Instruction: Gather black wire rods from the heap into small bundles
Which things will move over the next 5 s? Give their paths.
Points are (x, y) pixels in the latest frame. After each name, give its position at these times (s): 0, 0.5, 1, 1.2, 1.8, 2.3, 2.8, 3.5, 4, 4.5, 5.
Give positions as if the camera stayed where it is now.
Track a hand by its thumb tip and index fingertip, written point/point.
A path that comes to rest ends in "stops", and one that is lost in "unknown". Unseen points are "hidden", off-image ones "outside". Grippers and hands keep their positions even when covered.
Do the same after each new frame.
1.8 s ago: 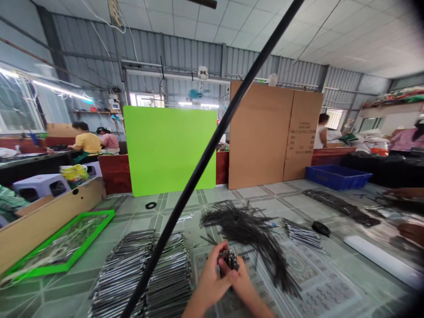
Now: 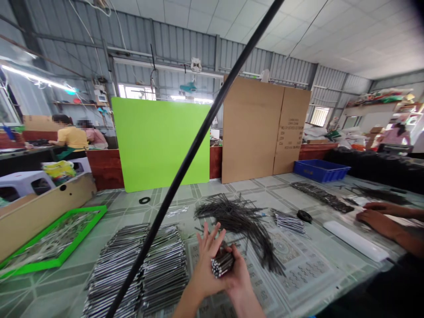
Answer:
bundle of black rods: (223, 263) (221, 260) (217, 240) (218, 242) (219, 251) (221, 251) (223, 253) (223, 250) (225, 253) (223, 253) (227, 249)
left hand: (239, 284)/(225, 233) (234, 261)/(232, 262) (227, 219)/(221, 227) (228, 223)/(223, 229) (232, 231)/(225, 237) (233, 231)/(227, 238) (237, 236)/(229, 236) (235, 228)/(229, 235) (243, 237)/(231, 237) (238, 242)/(227, 233) (240, 246)/(230, 235)

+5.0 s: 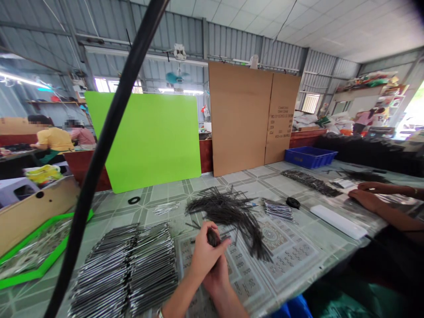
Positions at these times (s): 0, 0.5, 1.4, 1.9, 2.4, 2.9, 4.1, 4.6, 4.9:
bundle of black rods: (213, 244) (209, 247) (209, 239) (205, 242) (208, 239) (196, 248) (188, 262) (179, 232) (178, 237)
bunch of thin silver rods: hidden hidden hidden hidden hidden hidden (191, 224) (180, 212) (179, 210)
left hand: (226, 239)/(216, 229) (217, 230)/(211, 234) (222, 229)/(216, 235) (218, 222)/(213, 229) (209, 212)/(205, 220) (185, 228)/(185, 237) (201, 247)/(196, 258) unknown
right hand: (218, 239)/(211, 236) (218, 241)/(209, 242) (213, 242)/(205, 239) (212, 240)/(203, 245) (222, 243)/(213, 242) (221, 234)/(221, 249) (183, 217)/(193, 221) (172, 201)/(182, 205) (175, 193)/(179, 199)

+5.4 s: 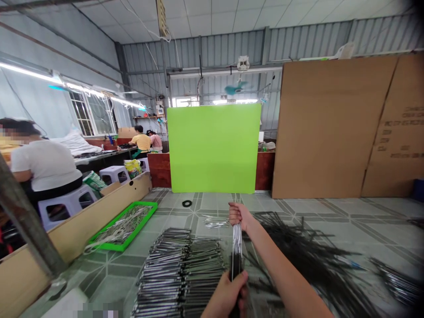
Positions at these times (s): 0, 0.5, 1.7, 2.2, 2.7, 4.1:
bundle of black rods: (236, 274) (238, 276) hidden (244, 289) (256, 297) (254, 295)
bunch of thin silver rods: (237, 231) (241, 223) hidden (219, 220) hidden hidden
right hand: (230, 205)/(240, 211) (237, 195)/(246, 199) unknown

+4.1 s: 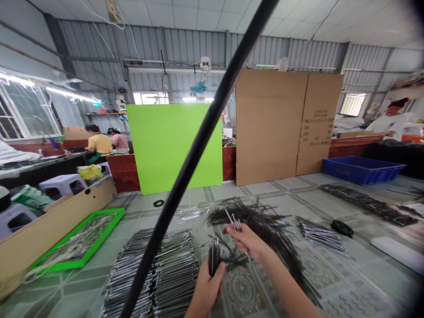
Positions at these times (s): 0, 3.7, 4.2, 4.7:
bundle of black rods: (214, 261) hidden (232, 277) (255, 227)
bunch of thin silver rods: (234, 223) (183, 213) hidden hidden
right hand: (227, 226)/(227, 232) (189, 218)/(187, 220) (264, 217)/(262, 215) (332, 279)/(329, 278)

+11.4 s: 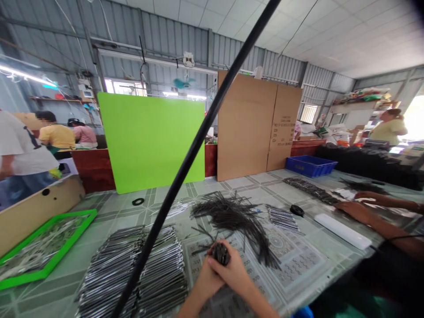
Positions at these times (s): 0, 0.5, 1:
right hand: (212, 261)/(212, 251) (209, 267)/(210, 245) (209, 263)/(209, 260)

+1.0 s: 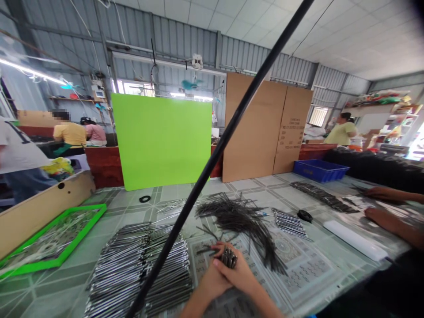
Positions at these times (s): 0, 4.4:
bundle of black rods: (229, 259) (219, 244)
left hand: (237, 273)/(236, 255) (238, 267)/(228, 241)
right hand: (215, 262)/(215, 260) (209, 239)/(212, 246)

